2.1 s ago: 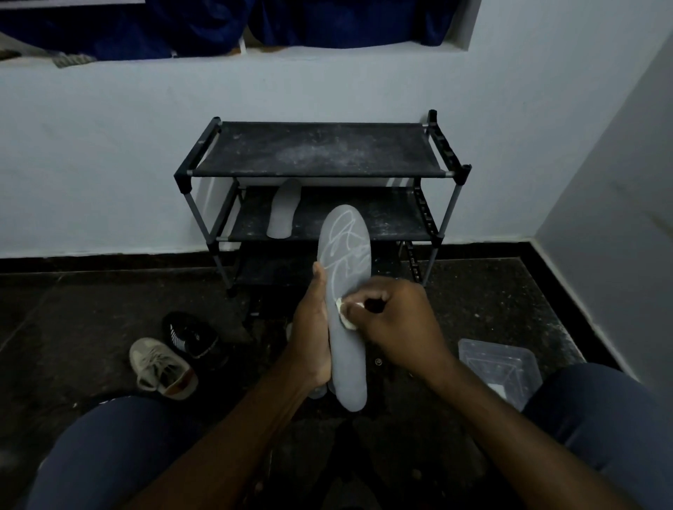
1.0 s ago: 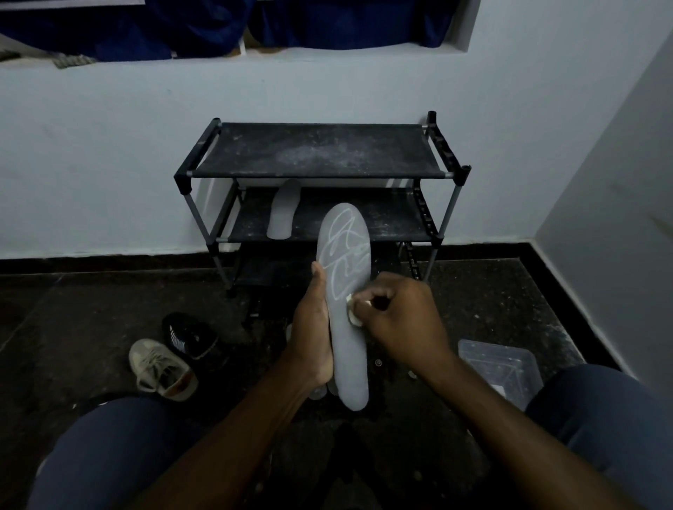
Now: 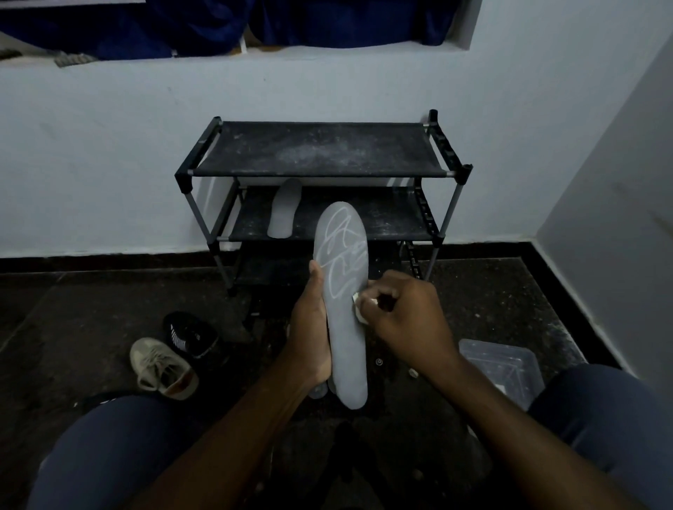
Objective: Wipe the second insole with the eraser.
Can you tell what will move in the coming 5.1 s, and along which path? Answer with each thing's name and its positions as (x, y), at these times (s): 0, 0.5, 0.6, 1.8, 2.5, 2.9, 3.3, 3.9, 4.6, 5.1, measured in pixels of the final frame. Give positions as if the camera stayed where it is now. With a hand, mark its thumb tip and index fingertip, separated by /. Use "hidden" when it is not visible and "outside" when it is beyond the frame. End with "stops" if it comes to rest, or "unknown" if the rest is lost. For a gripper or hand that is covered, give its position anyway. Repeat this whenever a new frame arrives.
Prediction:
gray insole: (343, 304) (342, 307) (345, 306) (358, 310) (354, 316) (359, 315) (358, 315) (358, 317) (356, 319) (358, 327)
small pale eraser: (357, 308) (350, 322) (357, 315) (368, 300) (355, 306) (359, 293) (357, 294) (360, 299) (353, 298) (347, 308)
left hand: (317, 269)/(358, 272) (314, 269)/(359, 275) (313, 267)/(357, 271) (372, 334)/(375, 292) (369, 334)/(372, 289) (371, 338)/(377, 296) (368, 337)/(371, 290) (370, 338)/(376, 284) (368, 319)/(375, 290) (369, 323)/(375, 303)
right hand: (361, 305)/(359, 312) (354, 317)/(353, 321) (360, 310)/(358, 313) (375, 293)/(369, 286) (363, 302)/(356, 293) (366, 292)/(360, 284) (363, 292)/(357, 283) (365, 295)/(360, 293) (359, 293)/(351, 290) (355, 299)/(346, 297)

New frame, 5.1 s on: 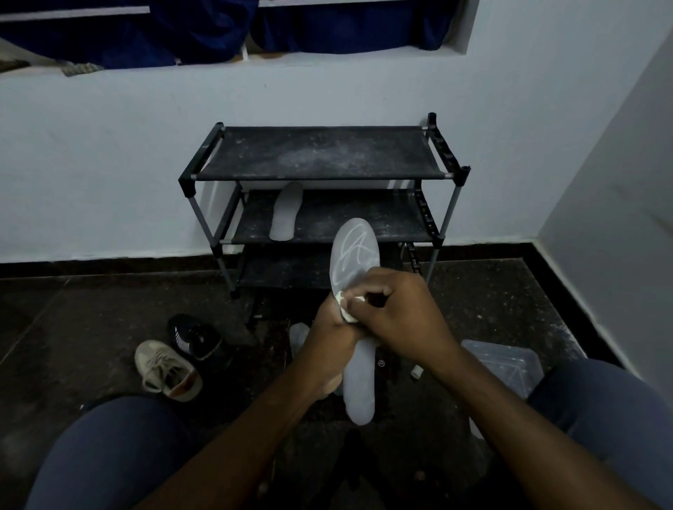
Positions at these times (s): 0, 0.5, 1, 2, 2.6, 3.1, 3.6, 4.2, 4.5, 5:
small pale eraser: (346, 307) (355, 293) (350, 307) (355, 298) (360, 291) (353, 296) (359, 291) (356, 296) (368, 283) (365, 295)
left hand: (368, 322)/(374, 303) (373, 331)/(378, 297) (372, 334)/(379, 296) (372, 342)/(381, 293) (375, 336)/(377, 292) (369, 326)/(374, 293) (367, 329)/(370, 283) (372, 325)/(376, 283) (373, 329)/(376, 279) (372, 328)/(371, 278)
right hand: (354, 299)/(345, 297) (355, 287)/(351, 288) (356, 297)/(349, 300) (359, 291)/(354, 295) (368, 286)/(362, 281) (359, 294)/(351, 292) (366, 285)/(359, 283) (362, 292)/(355, 290) (373, 280)/(367, 282) (368, 291)/(366, 291)

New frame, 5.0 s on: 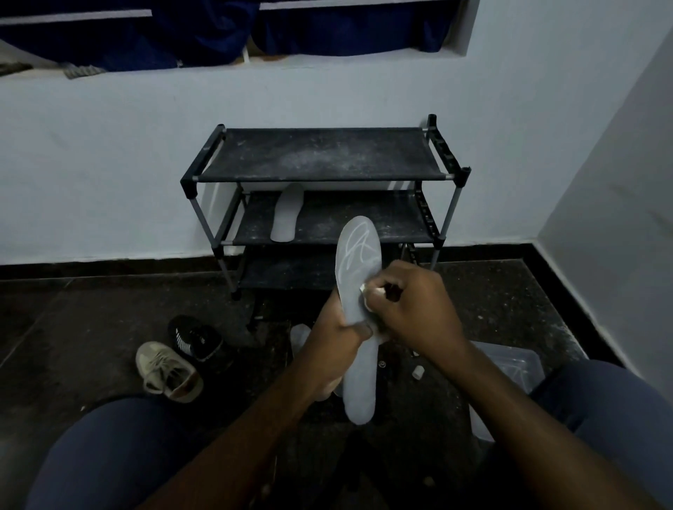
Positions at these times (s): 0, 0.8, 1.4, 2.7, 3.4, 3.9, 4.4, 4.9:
gray insole: (359, 318) (356, 326) (362, 327) (365, 333) (370, 336) (373, 338) (377, 344) (375, 345)
small pale eraser: (367, 295) (364, 290) (361, 291) (364, 291) (351, 301) (352, 297) (366, 279) (358, 293)
left hand: (373, 328)/(373, 278) (367, 318)/(366, 271) (369, 316)/(375, 281) (372, 320)/(377, 288) (378, 321)/(376, 297) (379, 323)/(374, 293) (389, 326)/(384, 287) (384, 325)/(380, 294)
right hand: (370, 291)/(368, 292) (372, 287)/(365, 284) (368, 287)/(363, 284) (374, 283)/(368, 280) (358, 297)/(348, 288) (364, 284)/(354, 277) (377, 274)/(367, 267) (365, 290)/(354, 284)

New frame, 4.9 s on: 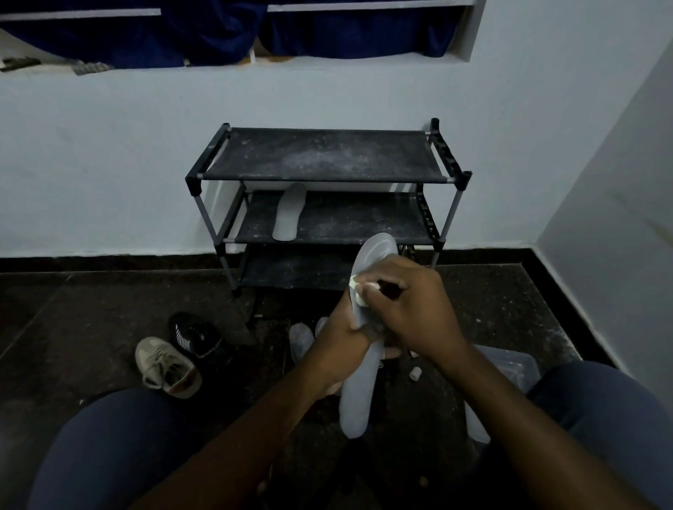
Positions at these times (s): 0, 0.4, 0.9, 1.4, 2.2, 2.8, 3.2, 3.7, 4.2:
small pale eraser: (359, 291) (353, 296) (370, 284) (374, 277) (368, 283) (374, 281) (357, 299) (377, 278) (382, 268)
left hand: (384, 324)/(380, 294) (375, 320)/(373, 289) (368, 315)/(381, 290) (381, 324)/(378, 282) (385, 325)/(380, 286) (379, 327)/(372, 273) (372, 321)/(367, 276) (374, 323)/(375, 279) (381, 323)/(381, 283)
right hand: (366, 289)/(355, 282) (362, 295)/(353, 287) (376, 279)/(371, 274) (376, 272)/(372, 275) (374, 279)/(369, 280) (378, 277)/(373, 276) (366, 293)/(361, 289) (383, 273)/(379, 272) (385, 265)/(381, 262)

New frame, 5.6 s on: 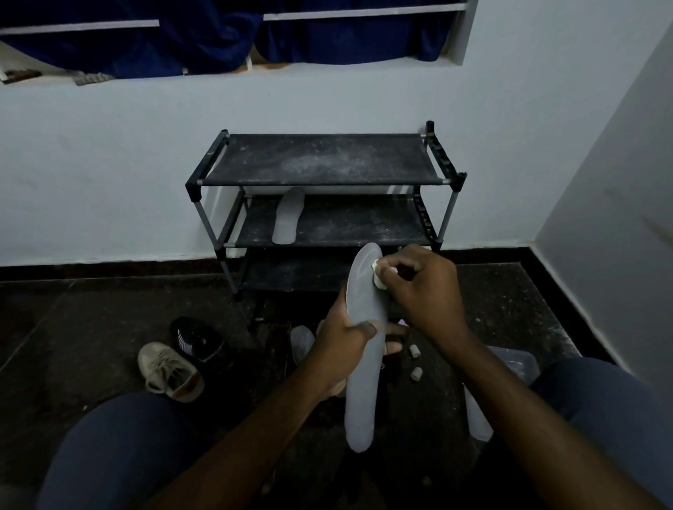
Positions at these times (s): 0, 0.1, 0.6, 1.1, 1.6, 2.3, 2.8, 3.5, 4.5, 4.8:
gray insole: (371, 346) (374, 350) (374, 350) (370, 349) (372, 349) (372, 358) (369, 358) (369, 360) stops
small pale eraser: (379, 273) (380, 269) (365, 280) (350, 298) (359, 293) (382, 268) (362, 284) (374, 277) (365, 287) (361, 282)
left hand: (381, 326)/(382, 285) (384, 329)/(386, 289) (383, 326)/(383, 290) (378, 324)/(374, 291) (362, 325)/(368, 315) (378, 322)/(375, 280) (372, 317)/(370, 281) (374, 308)/(383, 287) (373, 321)/(372, 283) (373, 321)/(371, 287)
right hand: (386, 267)/(381, 266) (387, 263)/(380, 263) (371, 277)/(362, 276) (358, 292)/(348, 286) (370, 282)/(363, 278) (391, 262)/(385, 258) (366, 283)/(357, 281) (382, 271)/(377, 272) (373, 279)/(365, 280) (370, 279)/(363, 278)

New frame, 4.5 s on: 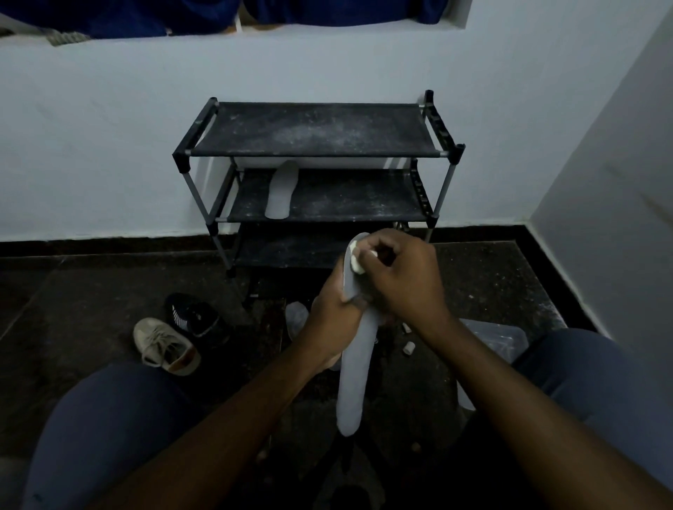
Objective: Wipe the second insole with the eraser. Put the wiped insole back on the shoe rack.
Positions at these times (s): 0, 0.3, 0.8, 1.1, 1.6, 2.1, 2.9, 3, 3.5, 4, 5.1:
gray insole: (362, 334) (361, 336) (360, 336) (357, 329) (358, 333) (357, 332) (328, 305) (329, 302) (339, 279) (316, 225) (310, 198)
small pale eraser: (357, 259) (354, 254) (365, 247) (388, 236) (382, 240) (392, 235) (346, 310) (348, 308) (354, 285) (327, 227) (318, 201)
left hand: (366, 294)/(365, 256) (365, 294)/(365, 260) (368, 293)/(367, 255) (364, 287)/(374, 263) (369, 295)/(370, 257) (366, 287)/(369, 259) (329, 269)/(335, 251) (327, 269)/(332, 251) (321, 286)/(323, 275) (301, 229)/(299, 223) (294, 194)/(294, 193)
right hand: (366, 250)/(358, 251) (363, 251)/(356, 250) (369, 246)/(366, 234) (393, 233)/(388, 226) (389, 235)/(384, 229) (397, 232)/(393, 223) (353, 306)/(342, 307) (356, 305)/(344, 304) (360, 283)/(352, 280) (337, 227)/(331, 229) (321, 196)/(326, 201)

